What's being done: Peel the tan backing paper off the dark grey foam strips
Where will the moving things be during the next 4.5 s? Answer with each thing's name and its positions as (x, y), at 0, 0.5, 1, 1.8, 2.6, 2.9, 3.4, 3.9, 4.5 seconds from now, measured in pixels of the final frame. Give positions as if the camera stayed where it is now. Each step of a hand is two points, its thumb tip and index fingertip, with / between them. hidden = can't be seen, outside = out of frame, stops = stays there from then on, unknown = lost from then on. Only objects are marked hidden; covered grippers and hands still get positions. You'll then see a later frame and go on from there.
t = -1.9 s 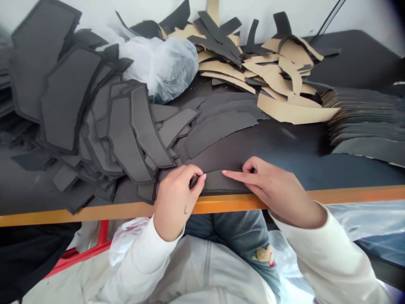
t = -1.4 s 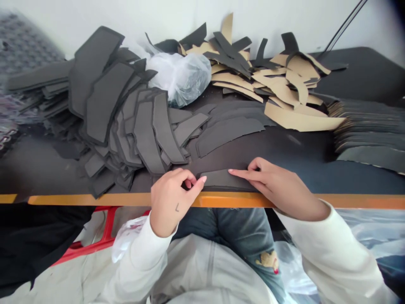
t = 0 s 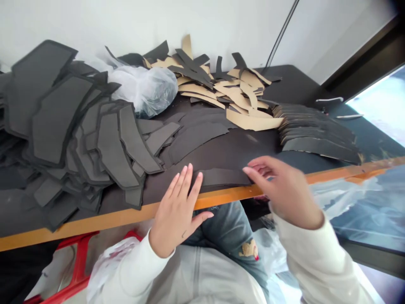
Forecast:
dark grey foam strip on black fabric: (216, 177) (202, 180) (201, 180) (202, 180) (202, 181) (205, 182) (203, 181) (201, 187) (99, 129)
left hand: (213, 212)/(204, 175) (236, 214)/(236, 190) (233, 226)/(236, 187) (236, 232)/(218, 182) (232, 219)/(225, 174) (232, 219)/(234, 179) (243, 230)/(238, 177) (193, 214)/(182, 182) (65, 183)/(71, 158)
right hand: (250, 164)/(253, 166) (234, 174)/(240, 184) (233, 172)/(240, 182) (234, 176)/(242, 186) (233, 176)/(241, 182) (260, 179)/(274, 181) (260, 195)/(254, 179) (217, 201)/(219, 176) (244, 197)/(246, 175)

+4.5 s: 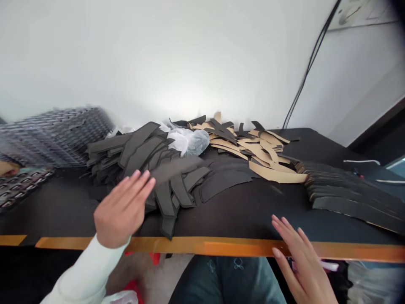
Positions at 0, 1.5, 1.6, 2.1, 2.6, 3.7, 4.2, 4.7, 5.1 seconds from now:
dark grey foam strip: (358, 211) (365, 210) (328, 217) (279, 226) (263, 217) (251, 215) (253, 211) (251, 213) (255, 216)
left hand: (144, 199)/(160, 184) (229, 252)/(236, 224) (239, 252)/(243, 229) (238, 241)/(240, 237) (239, 241)/(238, 243) (233, 247)/(233, 253) (240, 254)/(236, 258) (235, 251)/(234, 250) (238, 251)/(235, 246)
right hand: (274, 251)/(273, 224) (323, 210)/(328, 223) (304, 225)/(309, 239) (245, 252)/(242, 253) (237, 247)/(243, 247) (234, 251)/(238, 254) (232, 261)/(243, 262) (238, 253)/(240, 259) (240, 255)/(245, 262)

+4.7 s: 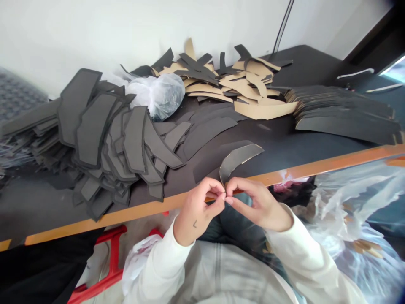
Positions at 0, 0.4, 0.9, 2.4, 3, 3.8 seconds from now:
dark grey foam strip: (237, 157) (241, 159) (243, 158) (252, 216) (215, 241) (250, 249)
tan backing paper: hidden hidden hidden (207, 202) (205, 187) (244, 194)
left hand: (224, 195)/(222, 195) (226, 195)/(224, 191) (223, 198)/(227, 189) (166, 192)/(169, 187) (219, 213)/(222, 220) unknown
right hand: (227, 197)/(229, 201) (229, 198)/(234, 202) (229, 198)/(232, 203) (302, 249)/(275, 249) (236, 287)/(236, 289) (244, 188)/(244, 192)

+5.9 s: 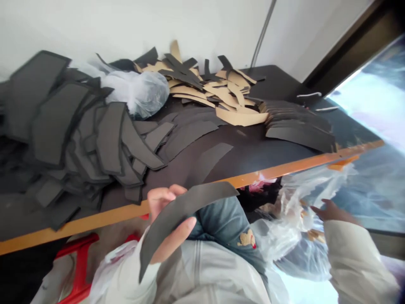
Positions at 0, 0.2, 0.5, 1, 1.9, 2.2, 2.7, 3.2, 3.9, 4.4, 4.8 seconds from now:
dark grey foam strip: (184, 205) (180, 203) (198, 207) (223, 164) (195, 174) (194, 176) (194, 174) (193, 174) stops
curved black fabric piece: (209, 160) (209, 160) (209, 160) (213, 167) (195, 182) stops
left hand: (190, 218)/(173, 202) (187, 211)/(173, 198) (199, 212)/(191, 196) (183, 191)/(189, 171) (177, 176)/(165, 159) (176, 178)/(166, 160) (175, 174)/(164, 156) (175, 178)/(166, 158) (176, 178)/(168, 158) (176, 179)/(168, 157) (173, 182)/(169, 167)

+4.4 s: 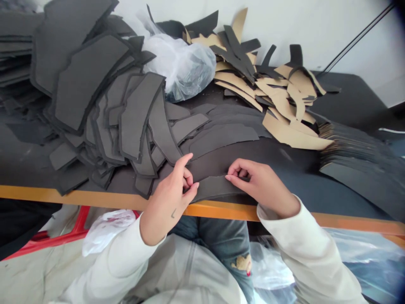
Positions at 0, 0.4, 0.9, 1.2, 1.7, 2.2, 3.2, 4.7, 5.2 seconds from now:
dark grey foam strip: (215, 187) (212, 187) (210, 187) (210, 188) (210, 188) (212, 188) (210, 187) (219, 191) (222, 191)
left hand: (193, 183)/(193, 156) (190, 186)/(190, 167) (186, 196)/(183, 178) (183, 195)/(183, 176) (182, 195)/(181, 179) (192, 191)/(178, 171) (182, 190)/(175, 173) (220, 224)/(210, 177) (221, 224)/(217, 180)
right hand: (229, 176)/(230, 179) (226, 180)/(231, 180) (225, 180)/(231, 179) (225, 179)/(231, 179) (225, 180)/(231, 179) (225, 179)/(231, 179) (225, 180)/(231, 179) (298, 198)/(363, 158) (255, 191)/(256, 197)

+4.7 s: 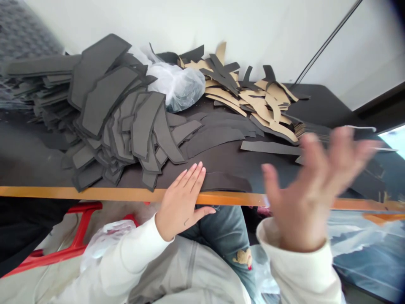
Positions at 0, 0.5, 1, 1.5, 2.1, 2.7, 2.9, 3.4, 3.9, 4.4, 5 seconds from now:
dark grey foam strip: (214, 181) (217, 182) (210, 182) (210, 182) (208, 183) (204, 183) (207, 184) (214, 184) (217, 183) (216, 183) (213, 180)
curved black fabric piece: (214, 185) (214, 185) (214, 185) (214, 185) (208, 185) (205, 187) (208, 187) (215, 186) (218, 185) (217, 185) (198, 187)
right hand: (266, 171)/(297, 137) (243, 179)/(246, 185) (241, 178)/(244, 186) (240, 177)/(245, 187) (253, 191)/(250, 173) (219, 202)/(230, 179) (204, 199)/(202, 190) (184, 196)/(182, 202) (184, 192)/(182, 196) (190, 186)/(194, 183) (203, 175)/(205, 176)

